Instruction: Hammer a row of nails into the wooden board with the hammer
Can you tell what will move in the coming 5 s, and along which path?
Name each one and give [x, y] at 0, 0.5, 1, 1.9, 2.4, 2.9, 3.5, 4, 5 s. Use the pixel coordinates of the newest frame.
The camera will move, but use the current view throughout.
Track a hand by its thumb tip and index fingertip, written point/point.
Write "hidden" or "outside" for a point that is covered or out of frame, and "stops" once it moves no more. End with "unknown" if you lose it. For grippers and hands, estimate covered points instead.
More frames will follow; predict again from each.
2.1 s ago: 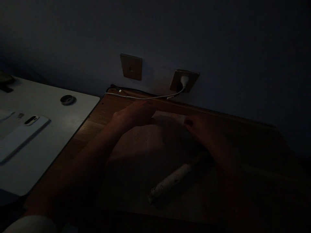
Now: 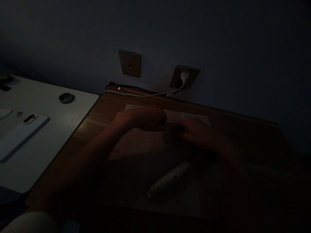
square wooden board: [164, 154] [164, 154] [164, 154] [164, 154] [164, 154] [161, 156] [113, 149] [121, 153] [171, 161]
left hand: [162, 127]/[157, 130] [160, 123]/[153, 125] [157, 118]/[163, 117] [167, 126]/[158, 124] [119, 146]/[125, 138] [115, 157]/[117, 147] [63, 127]/[58, 131] [71, 134]/[67, 137] [127, 148]/[130, 145]
right hand: [175, 133]/[172, 136] [177, 121]/[174, 123] [174, 121]/[170, 121] [182, 123]/[179, 117] [232, 153]/[230, 146] [213, 177]/[218, 171] [159, 176]/[167, 162] [173, 176]/[181, 166] [233, 192]/[232, 186]

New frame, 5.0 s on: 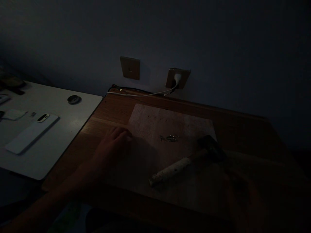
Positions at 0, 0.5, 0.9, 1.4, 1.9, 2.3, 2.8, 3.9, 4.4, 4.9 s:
hammer with black head and white grip: [188, 161] [191, 168] [222, 170] [219, 148] [218, 148] [216, 145] [226, 151] [226, 154] [224, 154] [222, 153]
left hand: [129, 141]/[131, 138] [159, 138]/[156, 137] [159, 138]/[163, 139] [192, 123]/[198, 123] [196, 127]/[201, 126] [195, 125]/[201, 126] [196, 125]/[202, 122] [174, 136]/[179, 135] [186, 123]/[193, 125] [184, 122]/[187, 123]
right hand: [222, 174]/[224, 173] [185, 165]/[180, 167] [213, 170]/[217, 160] [210, 147]/[216, 132] [213, 142]/[210, 143] [211, 139]/[210, 139] [220, 144]/[217, 146] [221, 147]/[217, 146] [218, 148]/[216, 146] [218, 146]/[213, 146]

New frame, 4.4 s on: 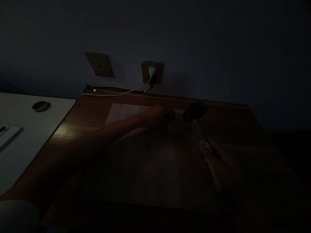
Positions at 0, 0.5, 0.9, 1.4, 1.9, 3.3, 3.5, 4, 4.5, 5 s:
hammer with black head and white grip: [206, 148] [204, 147] [201, 147] [202, 149] [200, 147] [197, 147] [194, 149] [189, 135] [186, 138] [185, 140]
left hand: [165, 120]/[173, 121] [164, 119]/[168, 119] [165, 119]/[170, 121] [167, 120]/[171, 121] [167, 120]/[174, 117] [154, 130]/[157, 130] [156, 120]/[160, 121] [159, 118]/[162, 118] [160, 119]/[162, 120] [160, 120]/[166, 111]
right hand: [195, 143]/[196, 141] [195, 142]/[194, 141] [191, 143]/[191, 140] [192, 143]/[192, 139] [190, 144]/[189, 138] [189, 143]/[187, 141] [184, 145]/[185, 144] [181, 128]/[181, 134] [178, 132]/[179, 138] [175, 133]/[178, 141]

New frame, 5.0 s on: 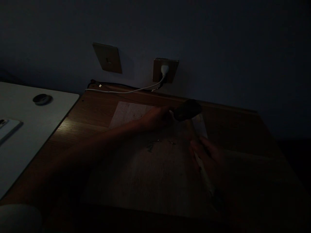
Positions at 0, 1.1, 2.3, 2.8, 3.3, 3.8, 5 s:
hammer with black head and white grip: [198, 147] [199, 148] [190, 147] [182, 147] [185, 148] [188, 149] [184, 145]
left hand: [168, 122]/[175, 113] [176, 146]/[177, 147] [161, 121]/[167, 112] [163, 122]/[168, 109] [159, 121]/[163, 112] [157, 136]/[157, 138] [151, 120]/[156, 118]
right hand: [189, 139]/[189, 146] [192, 138]/[191, 145] [183, 141]/[181, 145] [175, 139]/[176, 148] [178, 141]/[177, 144] [181, 140]/[183, 149] [176, 136]/[175, 139]

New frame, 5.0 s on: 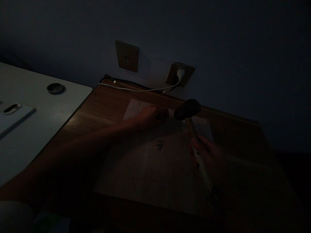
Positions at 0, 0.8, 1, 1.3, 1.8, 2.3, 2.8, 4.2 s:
hammer with black head and white grip: [195, 146] [183, 147] [185, 146] [182, 147] [183, 148] [182, 148] [183, 149] [174, 146]
left hand: [161, 120]/[166, 118] [163, 120]/[170, 110] [162, 119]/[168, 110] [157, 126]/[154, 126] [153, 137]/[155, 138] [152, 114]/[158, 117] [154, 117]/[161, 118] [156, 118]/[161, 108]
right hand: [189, 136]/[186, 140] [176, 139]/[176, 145] [179, 139]/[177, 144] [176, 139]/[177, 149] [176, 139]/[178, 149] [177, 140]/[178, 149] [176, 140]/[178, 149] [168, 138]/[168, 146]

